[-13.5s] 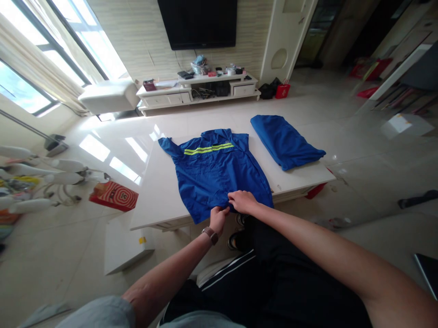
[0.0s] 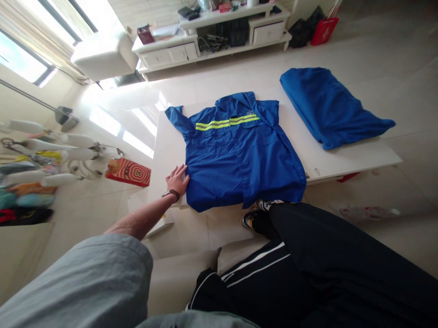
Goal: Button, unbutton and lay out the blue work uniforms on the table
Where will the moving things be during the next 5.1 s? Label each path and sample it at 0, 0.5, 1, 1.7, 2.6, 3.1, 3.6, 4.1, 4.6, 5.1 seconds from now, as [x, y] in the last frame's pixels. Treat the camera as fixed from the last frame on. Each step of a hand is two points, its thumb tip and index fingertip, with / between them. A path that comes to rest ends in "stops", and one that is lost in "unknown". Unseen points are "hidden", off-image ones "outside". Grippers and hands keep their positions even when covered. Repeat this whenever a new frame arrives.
blue work jacket with yellow reflective stripes: [236, 153] [236, 153] [236, 153] [236, 156] [236, 155] [237, 157] [237, 157] [237, 157] [238, 161] [236, 164]
left hand: [188, 174]/[188, 166] [189, 175]/[187, 166] [188, 175]/[188, 165] [259, 202]/[253, 203] [247, 190]/[239, 186] [245, 191]/[238, 186] [238, 187]/[239, 185] [237, 191]/[241, 188] [234, 198]/[234, 196] [235, 186]/[235, 186]

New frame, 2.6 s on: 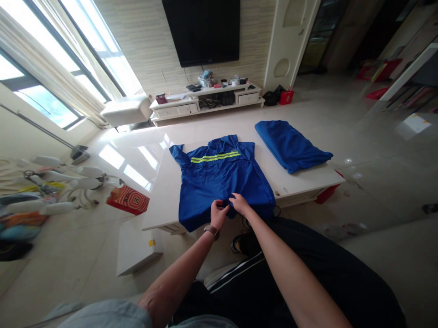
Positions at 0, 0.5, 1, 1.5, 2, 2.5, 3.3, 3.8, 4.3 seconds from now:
blue work jacket with yellow reflective stripes: [221, 179] [222, 179] [221, 180] [222, 180] [222, 182] [221, 186] [224, 190] [224, 194] [225, 199]
left hand: [229, 205]/[223, 203] [228, 206]/[222, 202] [222, 203]/[223, 202] [221, 207]/[225, 204] [220, 214]/[220, 212] [221, 204]/[221, 204] [225, 207]/[229, 205] [225, 207]/[222, 203] [222, 203]/[225, 199]

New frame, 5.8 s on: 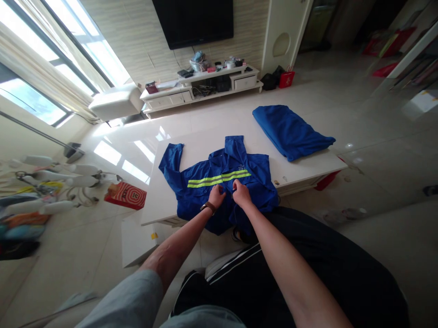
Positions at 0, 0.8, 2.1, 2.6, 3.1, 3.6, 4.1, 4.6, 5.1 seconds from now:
blue work jacket with yellow reflective stripes: [225, 198] [226, 202] [219, 202] [223, 204] [223, 203] [215, 184] [213, 181] [212, 176] [208, 172]
left hand: [224, 193]/[223, 189] [227, 190]/[230, 191] [194, 191]/[195, 183] [195, 191]/[195, 183] [193, 191]/[195, 182] [187, 170]/[188, 164] [193, 165]/[193, 159] [191, 169]/[191, 162] [189, 160]/[188, 155]
right hand: [237, 192]/[232, 188] [234, 187]/[233, 186] [238, 157]/[241, 159] unknown

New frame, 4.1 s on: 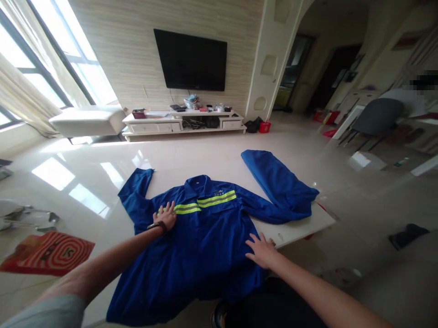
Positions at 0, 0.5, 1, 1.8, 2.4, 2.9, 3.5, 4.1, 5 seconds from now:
blue work jacket with yellow reflective stripes: [198, 239] [197, 229] [192, 223] [191, 228] [197, 220] [199, 201] [203, 215] stops
left hand: [175, 213]/[175, 204] [171, 217]/[172, 207] [170, 204]/[169, 196] [171, 248]/[173, 234] [215, 235]/[209, 219] [215, 208]/[209, 199] [207, 224]/[206, 214] [124, 260]/[113, 252] [124, 259]/[114, 254]
right hand: [246, 255]/[243, 240] [223, 235]/[225, 213] [223, 219]/[220, 205] unknown

